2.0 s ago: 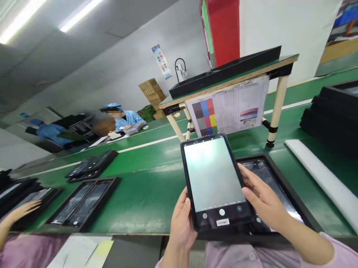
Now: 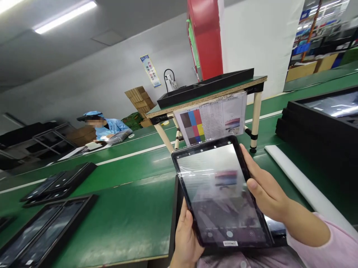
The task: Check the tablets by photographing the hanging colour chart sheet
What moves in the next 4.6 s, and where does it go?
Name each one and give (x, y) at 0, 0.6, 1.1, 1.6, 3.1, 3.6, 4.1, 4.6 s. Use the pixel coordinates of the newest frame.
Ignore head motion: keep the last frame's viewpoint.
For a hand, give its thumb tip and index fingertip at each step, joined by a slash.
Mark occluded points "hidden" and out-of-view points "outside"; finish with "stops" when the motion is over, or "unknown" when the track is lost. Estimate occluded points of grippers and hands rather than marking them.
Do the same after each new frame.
black tablet: (220, 194) (190, 203) (186, 202) stops
black tablet: (275, 226) (275, 226) (275, 226) (239, 192) (214, 164) (209, 173) (209, 177) (210, 177)
left hand: (186, 212)/(185, 196) (176, 208)/(177, 201) (225, 219)/(221, 198) (237, 200)/(237, 195) (224, 201)/(186, 187) (226, 203)/(186, 189) (226, 205)/(185, 192) (229, 208)/(184, 191)
right hand: (245, 176)/(237, 146) (268, 200)/(273, 204) (270, 197)/(271, 193) unknown

